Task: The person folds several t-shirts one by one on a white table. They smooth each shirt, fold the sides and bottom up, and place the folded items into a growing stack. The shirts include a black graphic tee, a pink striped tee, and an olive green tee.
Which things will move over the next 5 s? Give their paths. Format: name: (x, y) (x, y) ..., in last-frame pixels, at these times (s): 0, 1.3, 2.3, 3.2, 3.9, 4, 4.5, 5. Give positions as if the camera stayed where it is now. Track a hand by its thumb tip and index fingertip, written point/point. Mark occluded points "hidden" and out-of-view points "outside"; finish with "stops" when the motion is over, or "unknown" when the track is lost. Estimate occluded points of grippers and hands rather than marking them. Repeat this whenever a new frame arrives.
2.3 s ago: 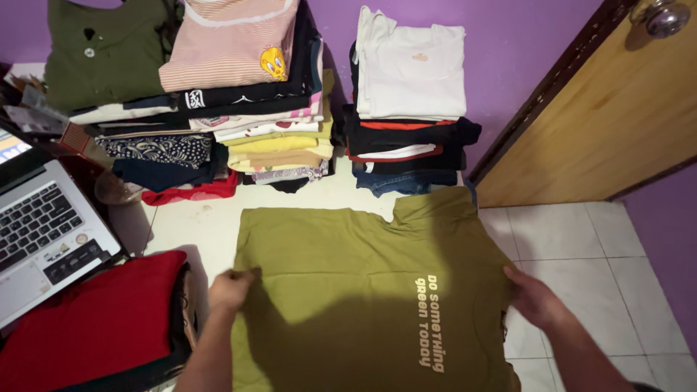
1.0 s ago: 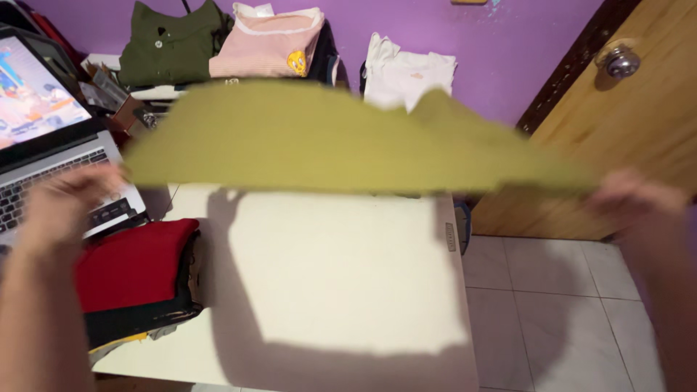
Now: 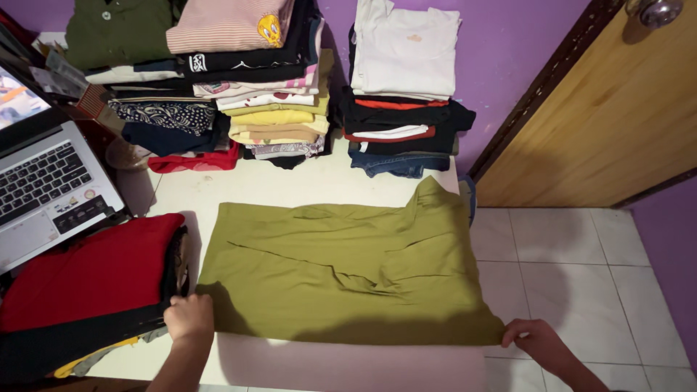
olive green t-shirt with slogan: (348, 274) (345, 276) (345, 273) (339, 276) (331, 277) (332, 277) (332, 275) (328, 280)
left hand: (198, 310)/(199, 312) (224, 274)/(213, 251) (200, 326)/(186, 310) (429, 263)/(421, 241) (458, 257)/(444, 236) (454, 246)/(438, 227) (446, 232)/(434, 225) (416, 270)/(402, 247)
right hand: (517, 343)/(507, 346) (487, 314)/(482, 315) (516, 325)/(506, 326) (507, 342)/(502, 340) (494, 349)/(493, 341) (496, 351)/(495, 344) (500, 355)/(498, 351) (468, 338)/(483, 314)

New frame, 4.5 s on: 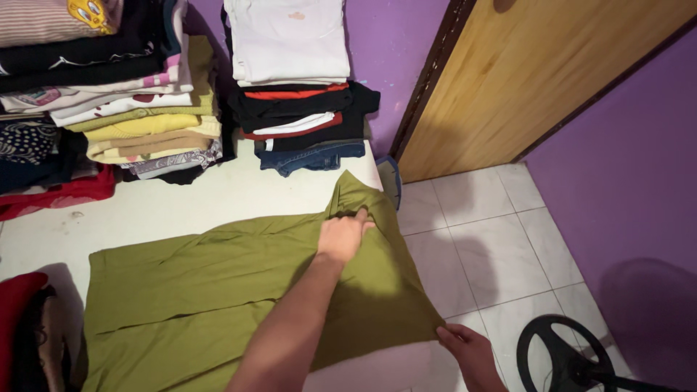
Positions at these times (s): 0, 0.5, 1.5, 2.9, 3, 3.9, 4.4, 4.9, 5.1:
left hand: (372, 225)/(359, 219) (348, 271)/(330, 249) (297, 250)/(286, 262) (302, 334)/(317, 330) (312, 337)/(327, 328) (326, 355)/(331, 346) (281, 319)/(289, 305) (275, 322)/(286, 297) (270, 330)/(273, 313)
right hand: (441, 331)/(439, 327) (409, 326)/(419, 299) (377, 304)/(393, 274) (437, 299)/(425, 280) (432, 298)/(432, 289) (406, 296)/(410, 295) (410, 324)/(402, 287) (414, 323)/(403, 276) (410, 315)/(403, 282)

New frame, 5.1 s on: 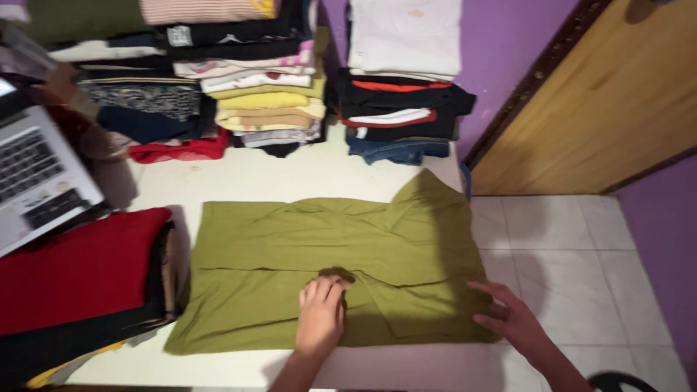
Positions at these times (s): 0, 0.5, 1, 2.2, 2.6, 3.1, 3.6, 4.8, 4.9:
olive green t-shirt with slogan: (340, 272) (342, 276) (348, 269) (343, 275) (348, 273) (345, 272) (343, 271) (344, 297) (346, 298)
left hand: (340, 299)/(346, 284) (209, 329)/(205, 302) (216, 286)/(208, 268) (252, 297)/(224, 268) (196, 322)/(186, 282) (350, 237)/(354, 222) (426, 209)/(411, 200) (369, 305)/(383, 289) (318, 258)/(347, 230)
right hand: (476, 319)/(472, 285) (433, 293)/(436, 269) (361, 277)/(364, 271) (361, 269)/(363, 266) (364, 266)/(364, 262) (484, 240)/(476, 245) (487, 251)/(476, 253) (448, 263)/(453, 255) (406, 290)/(412, 278)

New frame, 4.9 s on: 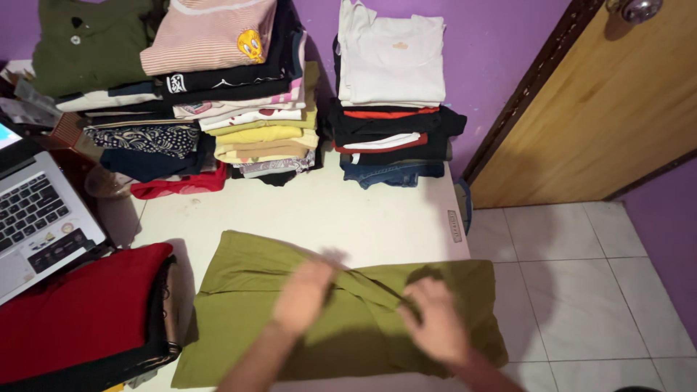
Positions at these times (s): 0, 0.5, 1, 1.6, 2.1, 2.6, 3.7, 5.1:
olive green t-shirt with slogan: (343, 321) (343, 323) (342, 324) (337, 323) (342, 319) (336, 319) (341, 322) (321, 244)
left hand: (314, 281)/(342, 252) (281, 255)/(277, 244) (254, 257)/(251, 241) (253, 264)/(251, 271) (296, 260)/(298, 262) (255, 242)/(261, 245) (199, 326)/(201, 300) (338, 257)/(359, 234)
right hand: (404, 311)/(409, 297) (381, 314)/(380, 305) (383, 304)/(383, 294) (380, 316)/(384, 306) (390, 319)/(388, 308) (386, 329)/(379, 314) (405, 310)/(406, 288) (393, 292)/(390, 262)

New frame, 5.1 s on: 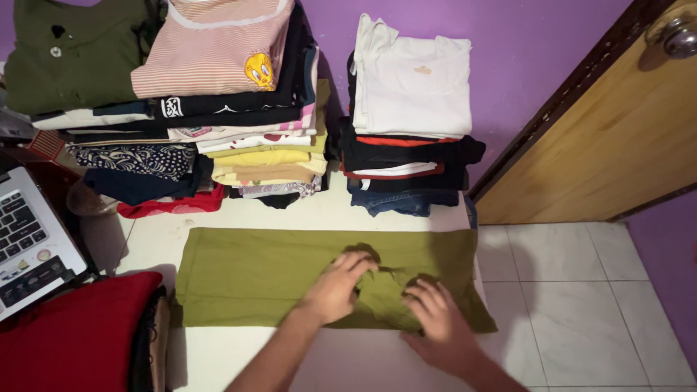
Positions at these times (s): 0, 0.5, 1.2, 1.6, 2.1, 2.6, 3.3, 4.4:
left hand: (348, 292)/(371, 267) (370, 294)/(383, 281) (366, 249)/(364, 247) (370, 272)/(376, 256) (362, 278)/(370, 250) (378, 265)/(376, 241) (382, 260)/(375, 235) (305, 265)/(287, 237)
right hand: (408, 332)/(405, 299) (451, 310)/(444, 294) (469, 225)/(471, 219) (453, 281)/(439, 255) (468, 288)/(453, 234) (467, 291)/(454, 237) (453, 263)/(462, 232) (419, 277)/(443, 242)

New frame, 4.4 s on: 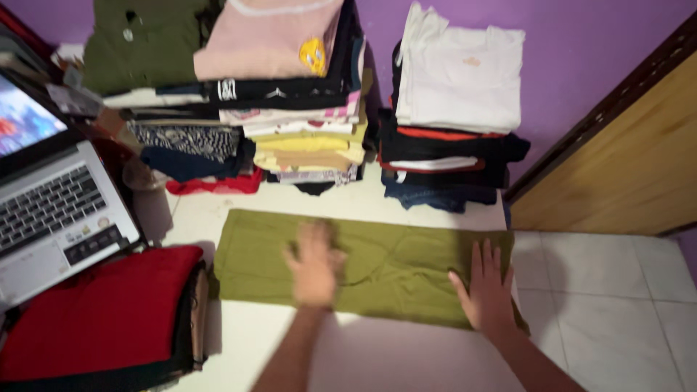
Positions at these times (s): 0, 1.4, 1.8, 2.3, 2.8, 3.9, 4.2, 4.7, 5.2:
olive green t-shirt with slogan: (368, 269) (415, 274) (414, 273) (456, 273) (470, 287) (510, 302) (450, 278) (381, 217) outside
left hand: (339, 253)/(323, 225) (343, 251)/(340, 240) (330, 265)/(311, 250) (461, 267)/(430, 225) (447, 269)/(444, 252) (414, 262)/(430, 254) (360, 265)/(419, 251) (307, 224)/(340, 201) outside
right hand: (451, 276)/(479, 244) (382, 277)/(391, 242) (395, 288)/(397, 254) (506, 246)/(471, 254) (502, 289)/(506, 261) (533, 270)/(496, 255) (522, 256)/(482, 241) (435, 207)/(412, 193) outside

